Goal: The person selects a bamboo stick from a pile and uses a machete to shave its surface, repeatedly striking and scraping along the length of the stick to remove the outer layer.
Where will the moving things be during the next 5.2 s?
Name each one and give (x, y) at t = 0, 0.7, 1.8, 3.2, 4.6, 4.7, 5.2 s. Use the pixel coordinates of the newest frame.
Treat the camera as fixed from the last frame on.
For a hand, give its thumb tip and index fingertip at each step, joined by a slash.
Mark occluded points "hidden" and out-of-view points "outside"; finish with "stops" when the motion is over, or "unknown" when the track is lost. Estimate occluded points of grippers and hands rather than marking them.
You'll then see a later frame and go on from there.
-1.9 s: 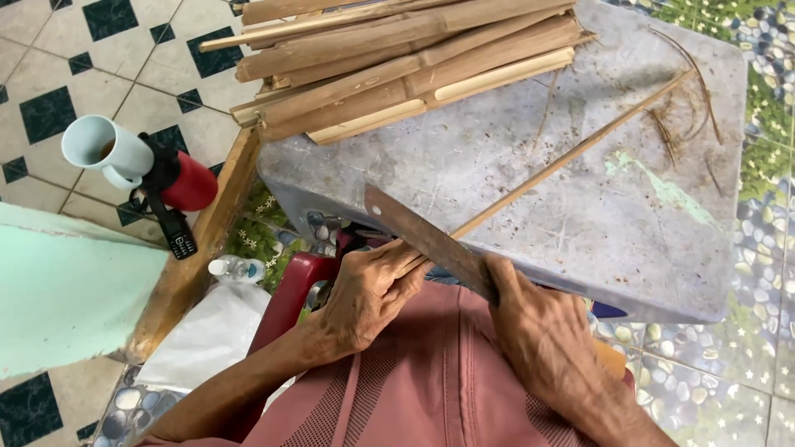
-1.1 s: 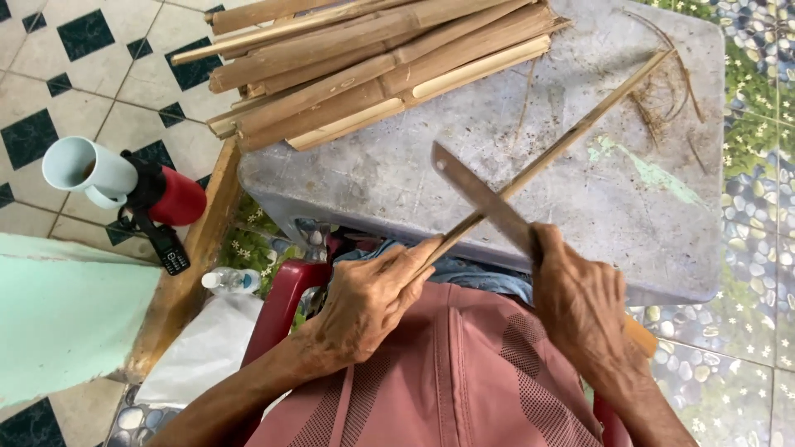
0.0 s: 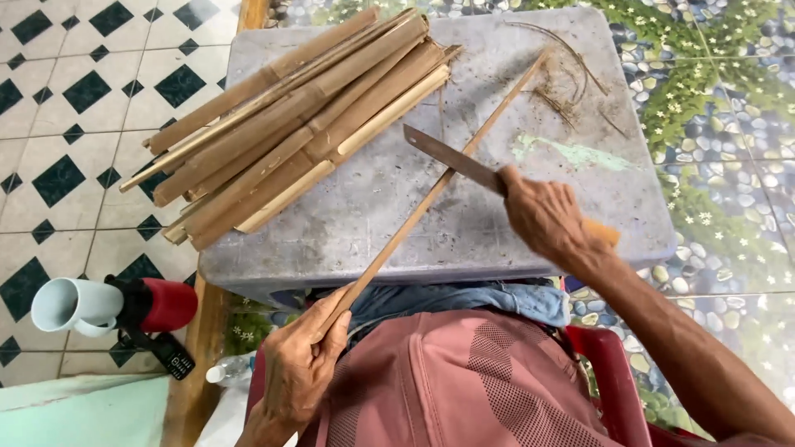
machete with orange wooden handle: (499, 185) (531, 158) (487, 174) (482, 181) (475, 182) (476, 185) (470, 190)
left hand: (345, 314)/(345, 287) (327, 312)/(334, 297) (357, 319)/(366, 307) (367, 316)/(376, 286) (353, 308)/(367, 268) stops
right hand: (511, 185)/(517, 190) (522, 169)/(520, 150) (484, 179)/(491, 184) (483, 184)/(488, 191) (471, 177)/(485, 197) (481, 179)/(493, 195) (477, 180)/(487, 197)

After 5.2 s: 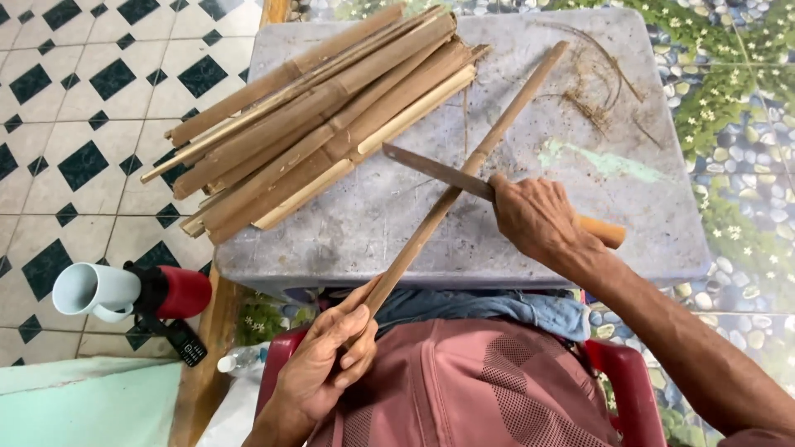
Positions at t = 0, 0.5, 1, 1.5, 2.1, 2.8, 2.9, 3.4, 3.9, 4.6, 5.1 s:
machete with orange wooden handle: (494, 194) (522, 171) (533, 160) (525, 165) (524, 165) (509, 178) (517, 170) (513, 177) (510, 181) (533, 153) (521, 172)
left hand: (366, 311)/(388, 276) (377, 318)/(387, 278) (381, 320)/(388, 280) (379, 320)/(387, 278) (378, 322)/(386, 278) (379, 326)/(384, 280) (379, 326)/(385, 281) (383, 324)/(384, 280) (382, 322)/(385, 279) (379, 320)/(379, 276) (376, 317)/(378, 275)
right hand: (503, 184)/(512, 201) (518, 173)/(529, 193) (537, 172)/(538, 177) (523, 168)/(528, 183) (518, 172)/(526, 184) (513, 175)/(520, 188) (514, 173)/(522, 187) (511, 170)/(522, 191) (518, 175)/(529, 188) (540, 154)/(543, 171) (522, 165)/(532, 188)

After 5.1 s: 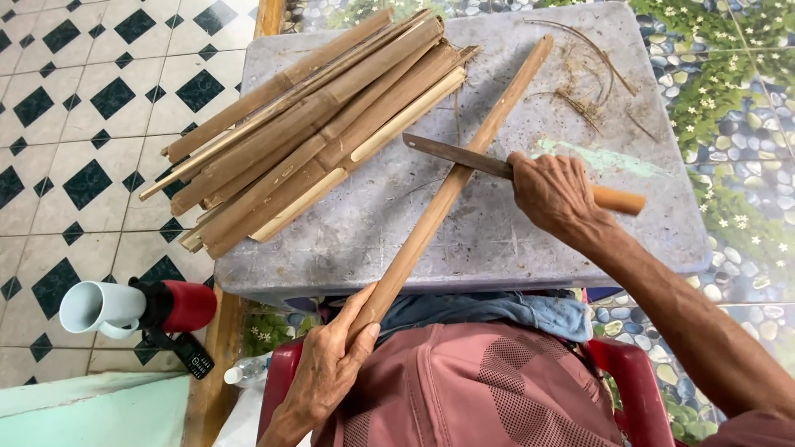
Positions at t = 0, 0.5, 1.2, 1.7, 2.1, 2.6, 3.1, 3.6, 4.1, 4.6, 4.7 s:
split bamboo stick: (448, 190) (444, 195) (442, 194) (432, 166) (424, 150) (439, 150) (430, 148) (439, 215) (444, 220) stops
machete with orange wooden handle: (515, 173) (521, 202) (519, 205) (569, 201) (485, 248) (599, 132) (566, 128) (597, 136) (513, 216) (529, 195) (519, 207)
left hand: (373, 325)/(374, 283) (383, 322)/(370, 291) (397, 300)/(382, 254) (369, 291)/(373, 259) (361, 286)/(371, 252) (363, 292)/(373, 262) (358, 292)/(365, 260) (355, 333)/(364, 288) (363, 343)/(377, 292) (373, 355)/(382, 296) (372, 354)/(382, 296)
right hand: (516, 165)/(527, 188) (513, 204)/(509, 180) (530, 213)/(510, 183) (549, 214)/(547, 192) (470, 239)/(476, 237) (587, 126)/(591, 126) (552, 119)/(557, 124) (588, 132)/(592, 110) (515, 208)/(517, 207) (519, 208)/(522, 202) (518, 205)/(521, 203)

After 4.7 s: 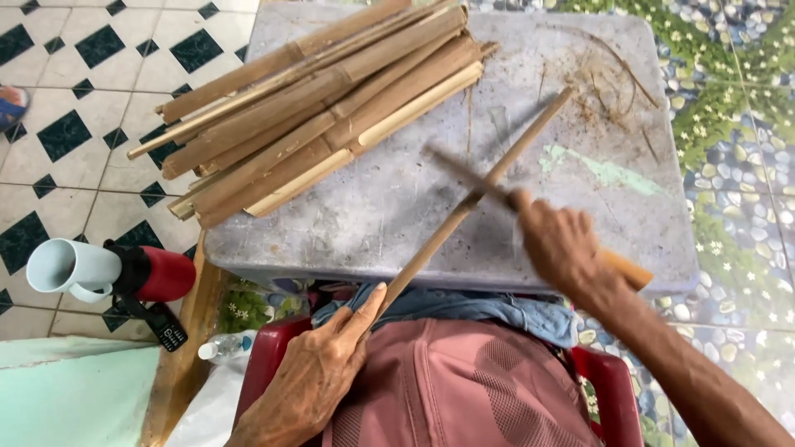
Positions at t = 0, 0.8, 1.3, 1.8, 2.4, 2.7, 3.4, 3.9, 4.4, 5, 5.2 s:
machete with orange wooden handle: (524, 207) (590, 130) (593, 135) (598, 119) (577, 159) (594, 147) (591, 135) (490, 253) (523, 222) (542, 204) (572, 175)
left hand: (366, 340)/(381, 282) (363, 328)/(379, 280) (361, 328)/(378, 277) (363, 326)/(378, 279) (360, 329)/(376, 276) (355, 334)/(374, 274) (362, 319)/(370, 275) (364, 315)/(371, 274) stops
right hand: (524, 205)/(527, 203) (595, 126)/(592, 136) (565, 132)/(571, 116) (573, 109)/(580, 100) (563, 151)/(562, 138) (576, 139)/(575, 127) (572, 123)/(571, 115) (477, 258)/(468, 223) (509, 222)/(501, 196) (529, 203)/(524, 178) (552, 171)/(552, 149)

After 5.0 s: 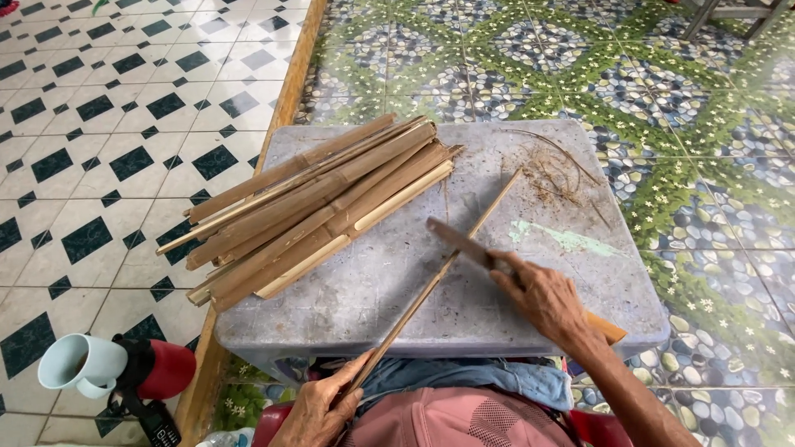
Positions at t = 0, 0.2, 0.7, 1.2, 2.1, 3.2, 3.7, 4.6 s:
split bamboo stick: (435, 279) (433, 281) (430, 282) (426, 285) (423, 288) (425, 291) (421, 293) (429, 283)
machete with orange wooden handle: (513, 274) (535, 249) (546, 222) (546, 225) (547, 226) (491, 301) (485, 306) (530, 237)
right hand: (502, 275)/(495, 254) (517, 247)/(515, 229) (529, 217)/(527, 208) (532, 217)/(529, 206) (533, 216)/(530, 204) (476, 313)/(465, 287) (472, 318)/(462, 287) (519, 237)/(517, 224)

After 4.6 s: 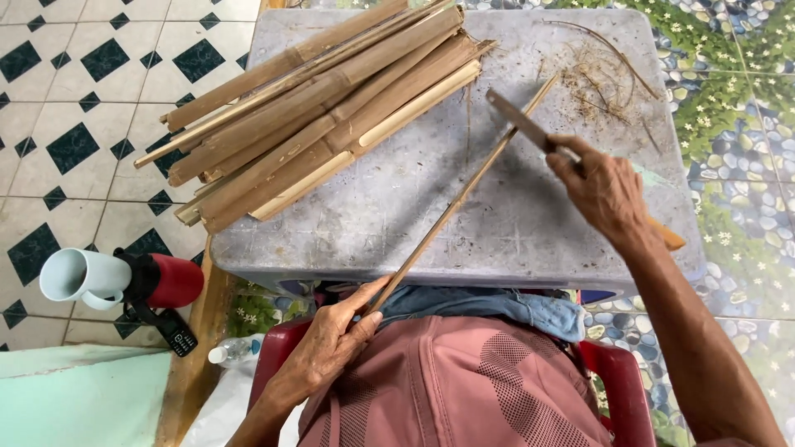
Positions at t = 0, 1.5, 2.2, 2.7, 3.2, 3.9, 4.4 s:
split bamboo stick: (450, 211) (445, 214) (429, 229) (428, 226) (430, 227) (440, 231) (438, 235)
machete with orange wooden handle: (569, 159) (593, 106) (550, 173) (562, 162) (576, 135) (548, 184) (524, 220)
left hand: (381, 312)/(390, 271) (380, 310)/(391, 271) (376, 305)/(394, 276) (375, 305)/(394, 278) (377, 305)/(392, 275) (377, 316)/(381, 268) (374, 326)/(393, 292)
right hand: (557, 158)/(555, 142) (569, 91)/(570, 86) (532, 183)/(524, 160) (541, 161)/(535, 146) (558, 129)/(556, 116) (534, 181)/(532, 159) (509, 223)/(503, 193)

